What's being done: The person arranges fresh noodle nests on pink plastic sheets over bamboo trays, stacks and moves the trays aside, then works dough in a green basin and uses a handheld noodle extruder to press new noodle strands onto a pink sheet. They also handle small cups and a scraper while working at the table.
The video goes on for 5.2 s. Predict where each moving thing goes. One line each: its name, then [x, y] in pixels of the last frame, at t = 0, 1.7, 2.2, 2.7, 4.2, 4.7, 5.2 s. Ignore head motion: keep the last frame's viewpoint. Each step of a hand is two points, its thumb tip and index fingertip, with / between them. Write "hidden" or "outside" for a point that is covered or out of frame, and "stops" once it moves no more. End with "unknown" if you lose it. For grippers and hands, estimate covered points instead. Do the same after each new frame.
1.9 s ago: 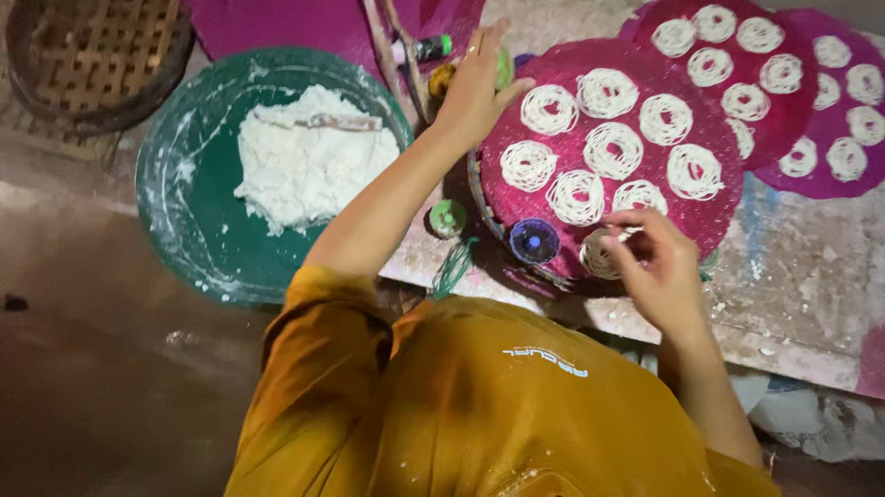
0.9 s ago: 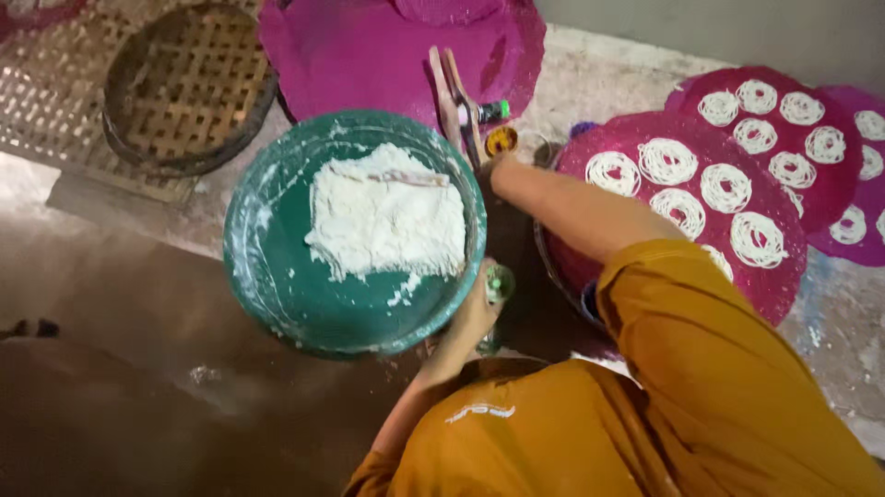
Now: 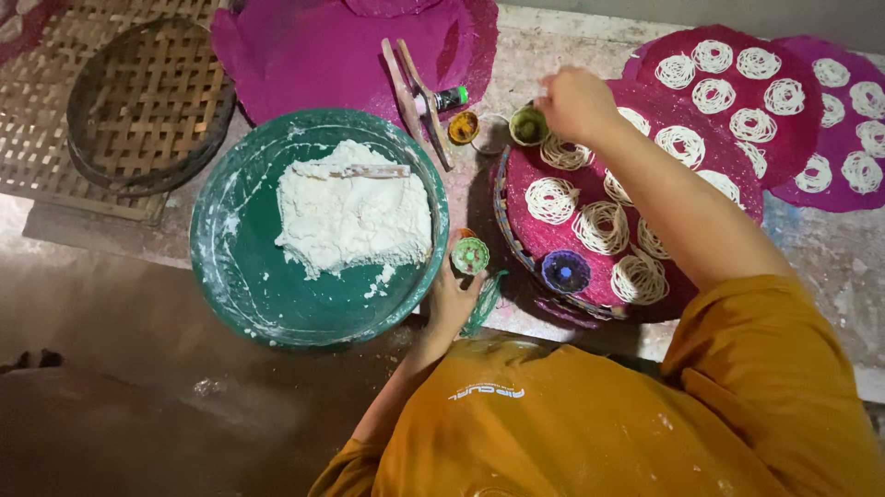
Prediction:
light green plastic cup: [470, 255] hidden hidden hidden [733, 164] stops
round woven bamboo tray: [149, 102] [128, 86] [108, 67] outside [577, 209] [613, 215] [613, 215]
red and pink layered sheet with noodle nests: [726, 97] [726, 97] [726, 97] [726, 97] [726, 97] [722, 112] [710, 118]
left hand: [484, 273]/[453, 233] [159, 143]/[158, 163] [104, 96]/[107, 137] [56, 28]/outside [448, 186]/[436, 148] [657, 73]/[646, 52] [634, 114]/[607, 111]

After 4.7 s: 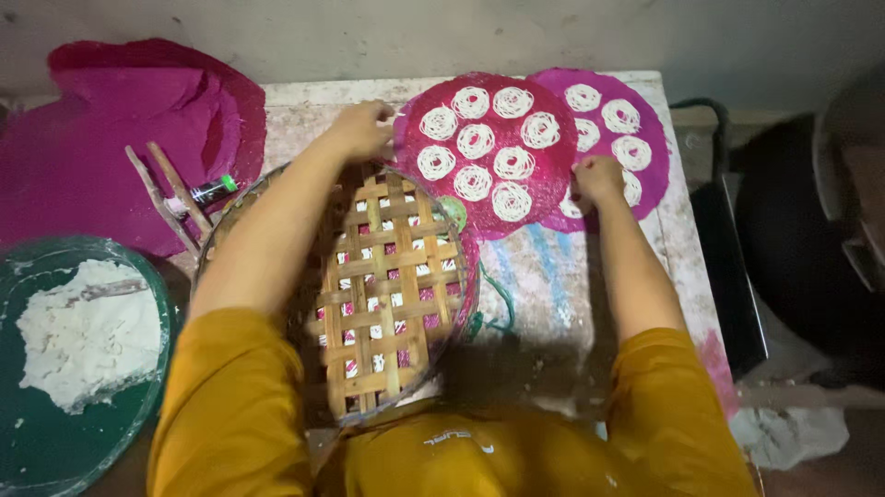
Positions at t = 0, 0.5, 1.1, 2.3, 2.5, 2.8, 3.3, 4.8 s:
red and pink layered sheet with noodle nests: [485, 149] [484, 157] [482, 158] [482, 147] [496, 119] [458, 135] [364, 176] [353, 267]
left hand: [401, 129]/[393, 110] [416, 162]/[398, 162] [416, 169]/[397, 171] [427, 123]/[407, 123] [447, 42]/[427, 55] unknown
right hand: [570, 163]/[575, 172] [561, 151]/[569, 164] [557, 144]/[563, 149] [545, 117]/[560, 122] [569, 71]/[580, 71] unknown

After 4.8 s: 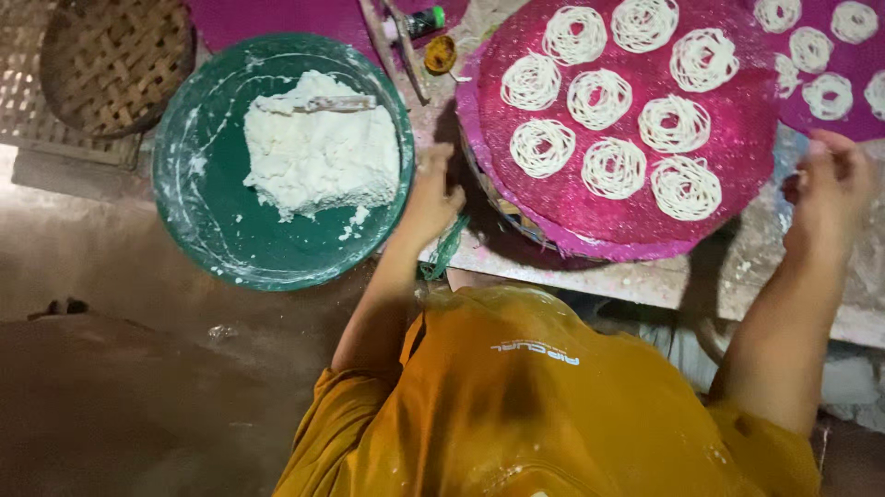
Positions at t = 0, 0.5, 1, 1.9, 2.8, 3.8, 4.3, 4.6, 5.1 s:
yellow plastic cup: [440, 54] [440, 54] [440, 54] [440, 54] [586, 161] [799, 96] hidden hidden hidden
orange plastic cup: hidden [459, 238] [524, 180] [503, 191] stops
purple plastic cup: hidden hidden [442, 145] outside outside outside outside outside hidden
round woven bamboo tray: [116, 58] [116, 58] [116, 58] [116, 58] [116, 58] [116, 58] [101, 28] [59, 9] outside
left hand: [456, 189]/[447, 143] [478, 268]/[456, 192] [465, 173]/[415, 76] outside [581, 144]/[600, 93] [229, 86]/[228, 62] [110, 77]/[123, 91] [61, 25]/[67, 36] [275, 47]/outside
right hand: [808, 152]/[813, 144] [601, 199]/[593, 167] [540, 166]/[535, 153] [793, 270]/[797, 258] [646, 148]/[636, 136] [820, 106]/[839, 101] unknown

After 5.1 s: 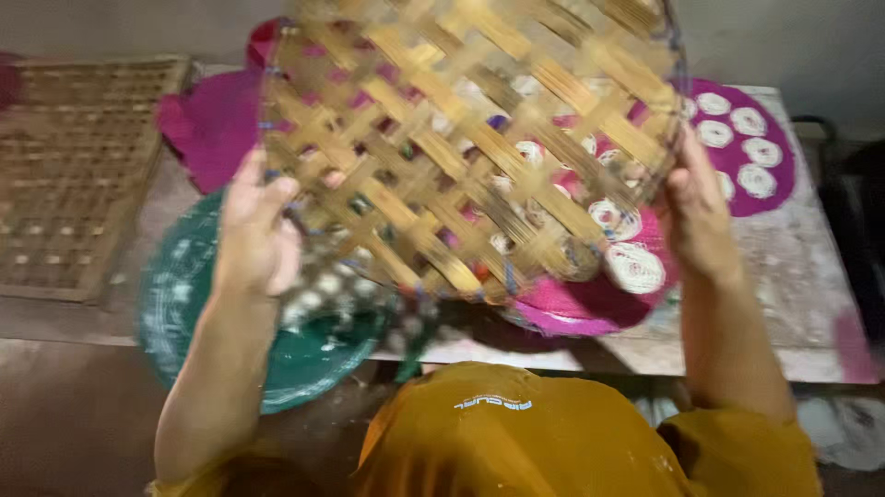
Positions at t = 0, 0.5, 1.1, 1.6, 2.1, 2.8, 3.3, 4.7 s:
round woven bamboo tray: [473, 131] [530, 192] [522, 217] stops
magenta sheet with noodle nests: [726, 149] [726, 149] [726, 149] [690, 149] [695, 146] [748, 320] [759, 329] [521, 188]
left hand: [295, 186]/[288, 137] [396, 216]/[388, 185] [379, 236]/[377, 222] [308, 369]/[299, 349] [359, 364]/[339, 345] [682, 259]/[683, 243] [704, 250]/[691, 244] [390, 265]/[393, 247]
right hand: [681, 175]/[649, 111] [650, 233]/[632, 238] [660, 250]/[651, 271] [726, 195]/[705, 205] [724, 185]/[727, 187] [801, 402]/[804, 399] [850, 399]/[846, 395] [647, 202]/[660, 198]

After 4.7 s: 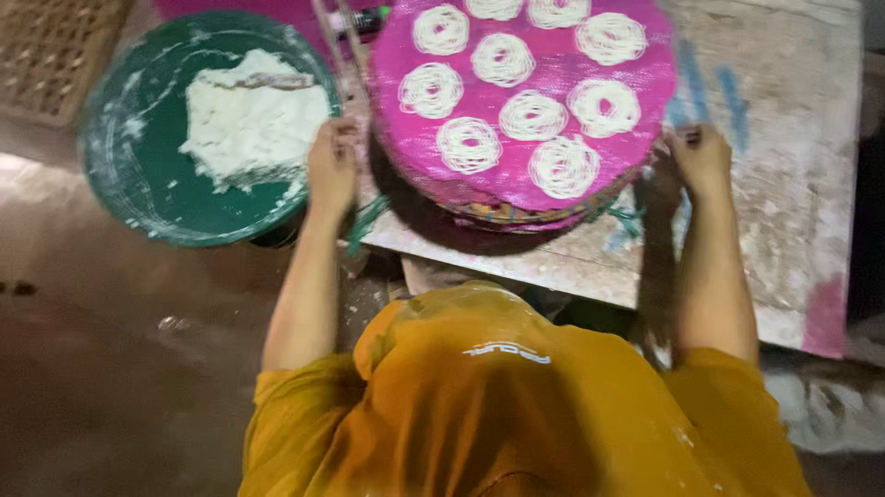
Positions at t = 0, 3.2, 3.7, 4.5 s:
round woven bamboo tray: [509, 214] outside outside outside
magenta sheet with noodle nests: [519, 83] outside outside outside
right hand: [657, 119]/[676, 118] outside outside outside

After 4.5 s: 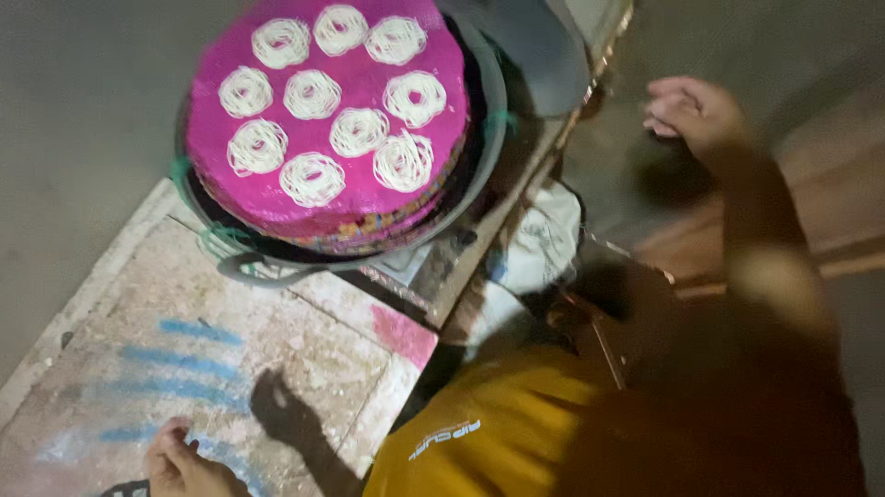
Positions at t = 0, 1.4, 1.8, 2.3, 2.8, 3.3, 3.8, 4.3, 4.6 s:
large round metal lid: [532, 48] outside [326, 47] [312, 78] [307, 79] [281, 76] hidden hidden hidden
left hand: [183, 434]/[176, 435] [336, 260]/[282, 270] [323, 206]/[267, 254] [315, 202]/[271, 243] [306, 210]/[268, 238] [394, 356]/[391, 361] outside outside outside
right hand: [663, 108]/[656, 94] outside outside [227, 10]/outside [223, 18]/outside [408, 262]/[395, 267] [280, 387]/[272, 393] outside outside

